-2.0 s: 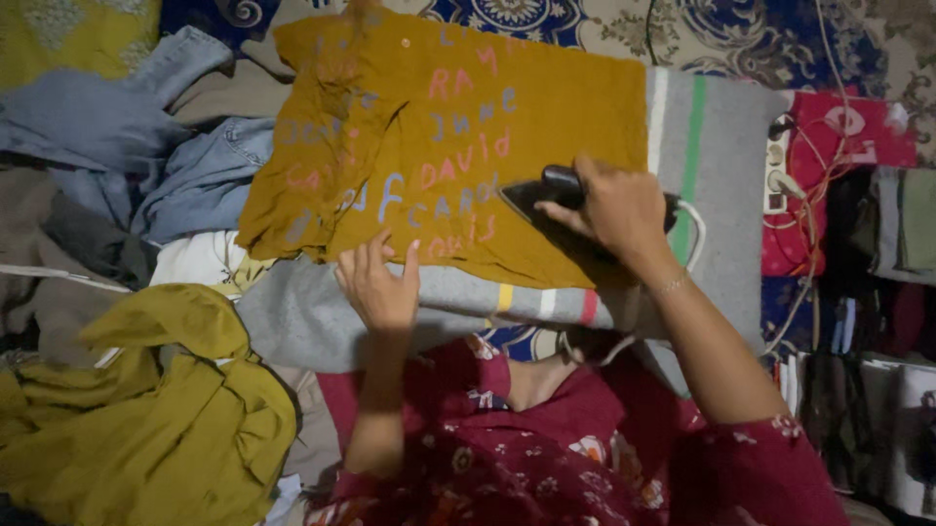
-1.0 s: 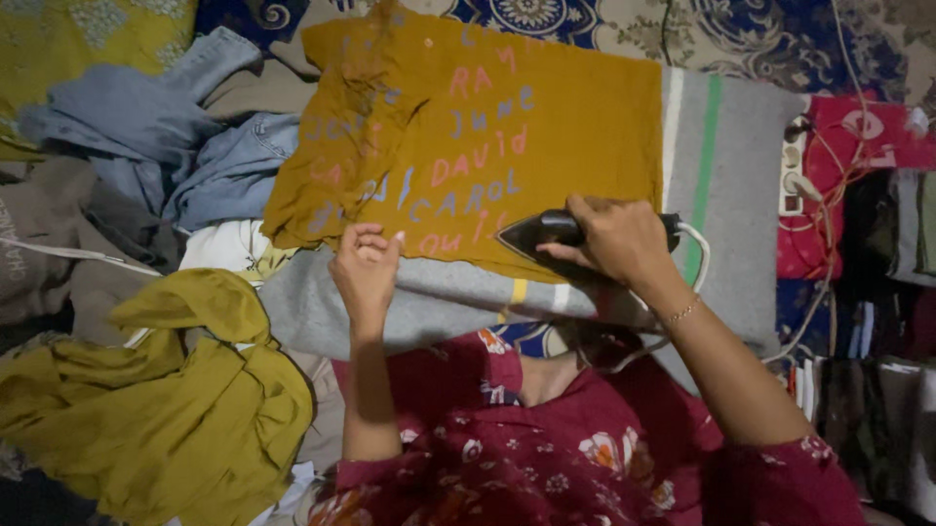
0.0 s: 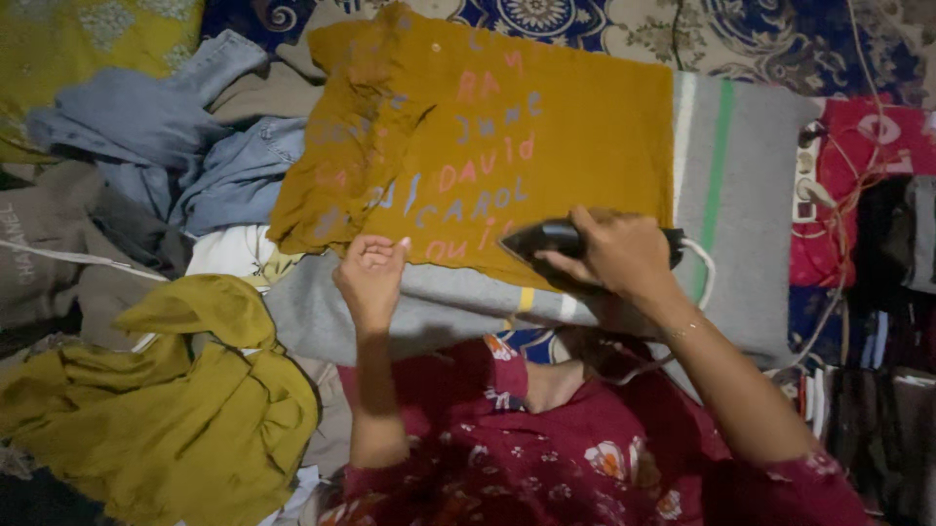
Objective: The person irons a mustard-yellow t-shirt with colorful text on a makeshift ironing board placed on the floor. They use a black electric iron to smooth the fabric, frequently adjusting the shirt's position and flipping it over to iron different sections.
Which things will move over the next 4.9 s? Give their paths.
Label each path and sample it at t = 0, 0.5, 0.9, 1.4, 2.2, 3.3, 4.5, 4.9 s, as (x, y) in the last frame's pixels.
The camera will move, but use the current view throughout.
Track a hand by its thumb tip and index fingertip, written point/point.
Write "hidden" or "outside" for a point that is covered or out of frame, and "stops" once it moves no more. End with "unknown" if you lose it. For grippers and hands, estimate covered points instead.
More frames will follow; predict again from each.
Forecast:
black electric iron: (585, 250) (469, 198) (465, 221) (478, 244) (468, 223) (475, 129) (457, 157) (452, 180)
left hand: (404, 241)/(388, 246) (398, 238)/(386, 244) (392, 237)/(364, 227) (368, 242)/(352, 244) (377, 242)/(348, 230) (417, 124)/(402, 102) (386, 224)/(372, 207) (388, 224)/(373, 208)
right hand: (539, 255)/(579, 226) (424, 208)/(457, 172) (418, 223)/(451, 178) (430, 254)/(465, 215) (422, 232)/(452, 180) (433, 114)/(478, 94) (415, 145)/(457, 116) (410, 172)/(449, 126)

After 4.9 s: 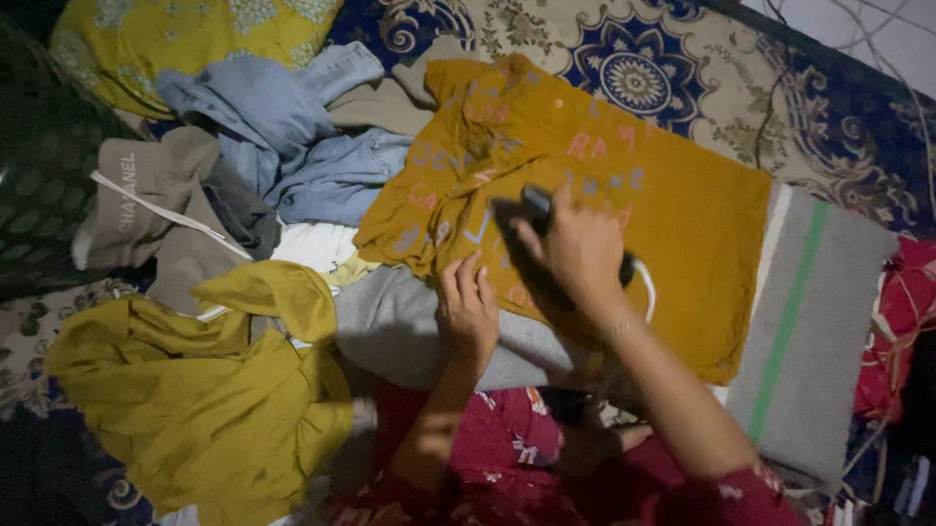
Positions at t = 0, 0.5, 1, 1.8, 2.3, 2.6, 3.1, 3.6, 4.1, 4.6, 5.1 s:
black electric iron: (556, 244) (561, 187) (626, 307) (617, 169) (595, 137) (646, 196) (625, 120) (755, 214) (714, 201) (704, 205) (769, 299)
left hand: (484, 271)/(474, 252) (483, 270)/(472, 251) (543, 261)/(520, 221) (577, 278)/(542, 225) (575, 276)/(540, 225) (577, 279)/(544, 226) (575, 273)/(543, 221) (575, 280)/(544, 229) stops
right hand: (517, 226)/(567, 193) (519, 180)/(573, 151) (584, 285)/(633, 274) (576, 151)/(631, 133) (557, 117)/(605, 92) (603, 170)/(656, 149) (590, 92)/(643, 75) (729, 174)/(781, 176) (667, 181)/(716, 164) (680, 166)/(727, 167) (758, 249)/(809, 264)

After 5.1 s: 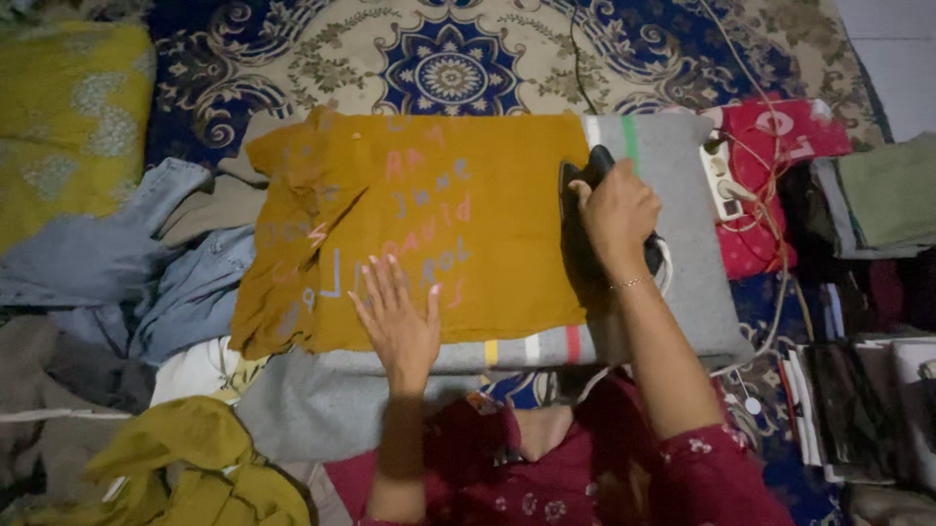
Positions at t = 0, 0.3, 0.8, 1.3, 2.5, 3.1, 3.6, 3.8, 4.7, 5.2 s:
black electric iron: (603, 222) (598, 177) (617, 262) (534, 164) (615, 271) (626, 273) (627, 286) (623, 283) (618, 294) (411, 309)
left hand: (436, 287)/(387, 256) (437, 285)/(390, 253) (439, 292)/(391, 257) (437, 294)/(391, 257) (432, 299)/(388, 264) (430, 298)/(387, 264) (434, 298)/(388, 263) (434, 298)/(386, 264) (381, 320)/(330, 288) (303, 330)/(278, 308)
right hand: (574, 184)/(615, 179) (570, 143)/(609, 133) (571, 269)/(602, 239) (496, 173)/(524, 138) (584, 304)/(599, 259) (600, 310)/(614, 261) (605, 318)/(617, 266) (592, 317)/(605, 267) (586, 313)/(613, 270) (371, 338)/(396, 291)

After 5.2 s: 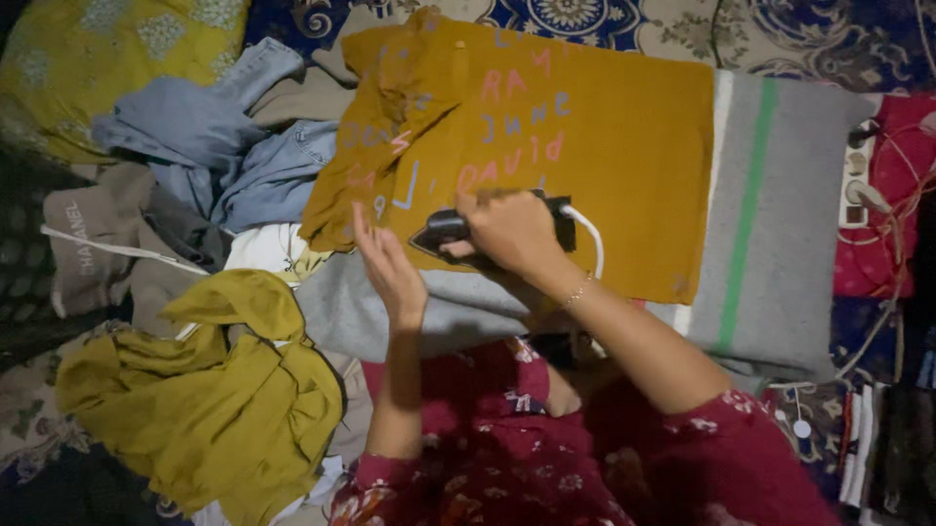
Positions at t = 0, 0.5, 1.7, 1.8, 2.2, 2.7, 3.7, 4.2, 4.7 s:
black electric iron: (493, 234) (644, 265) (616, 263) (581, 258) (479, 243) (479, 238) (630, 242) (499, 197) (656, 201)
mustard-yellow t-shirt with colorful text: (512, 158) (512, 158) (507, 160) (508, 158) (494, 159) (488, 150) (502, 151) stops
left hand: (384, 230)/(362, 204) (387, 230)/(377, 220) (418, 262)/(399, 264) (412, 262)/(391, 265) (368, 264)/(347, 264) (355, 268)/(337, 261) (436, 259)/(394, 230) (431, 257)/(370, 224) (478, 229)/(429, 193)
right hand: (448, 253)/(481, 212) (615, 272)/(637, 241) (570, 272)/(614, 237) (535, 269)/(578, 234) (436, 264)/(468, 220) (435, 252)/(465, 198) (582, 232)/(627, 196) (454, 195)/(489, 157) (606, 195)/(657, 170)

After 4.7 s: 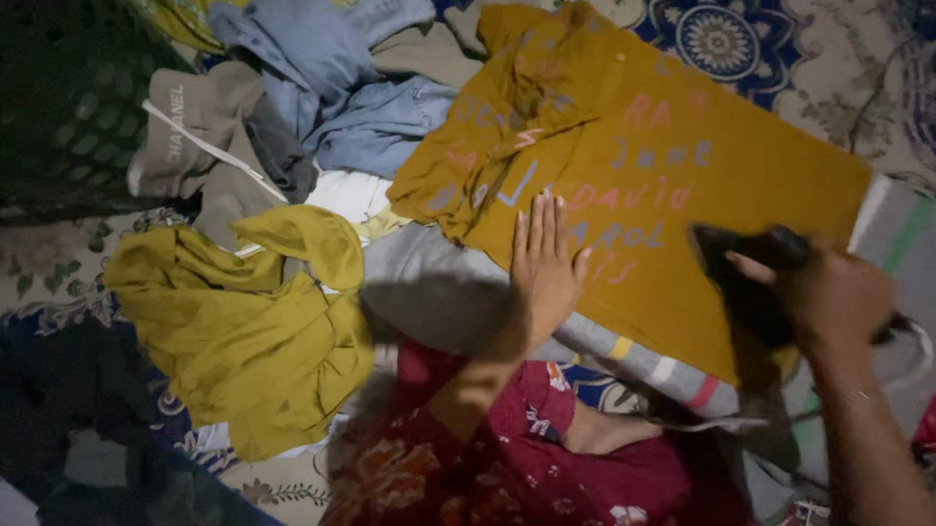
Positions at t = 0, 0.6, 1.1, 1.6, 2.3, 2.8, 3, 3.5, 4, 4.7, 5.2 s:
black electric iron: (782, 285) (677, 195) (799, 229) (700, 100) (656, 85) (654, 93) (673, 124) (754, 136) (720, 93) (839, 182) (759, 127)
left hand: (588, 250)/(555, 199) (584, 251)/(540, 202) (599, 236)/(573, 181) (609, 235)/(579, 177) (613, 239)/(584, 182) (610, 239)/(584, 181) (608, 238)/(583, 180) (611, 216)/(602, 160) (612, 216)/(605, 160) (609, 231)/(597, 172) (611, 226)/(599, 167)
right hand: (729, 261)/(794, 254) (633, 181)/(697, 168) (747, 207)/(819, 204) (653, 76)/(720, 59) (608, 73)/(667, 43) (608, 84)/(664, 52) (626, 116)/(681, 92) (703, 115)/(776, 97) (680, 72)/(747, 51) (785, 162)/(867, 142) (714, 106)/(789, 88)

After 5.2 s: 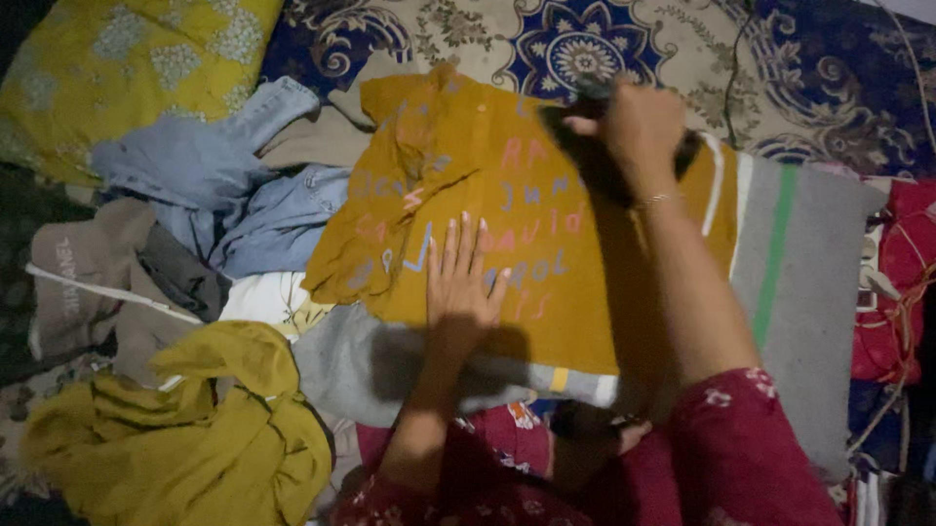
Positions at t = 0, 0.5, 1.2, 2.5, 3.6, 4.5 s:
black electric iron: (614, 143) (680, 248) (567, 183) (585, 327) (828, 335) (828, 335)
mustard-yellow t-shirt with colorful text: (526, 222) (526, 222) (526, 222) (526, 222) (517, 200) (612, 223)
left hand: (507, 272)/(478, 221) (495, 275)/(465, 229) (423, 302)/(387, 269) (406, 298)/(363, 271) (601, 311)/(592, 305) (546, 378)/(545, 350)
right hand: (572, 131)/(629, 101) (626, 237)/(681, 209) (520, 168)/(576, 140) (543, 304)/(597, 288) (647, 273)/(699, 245) (918, 191)/(917, 175)

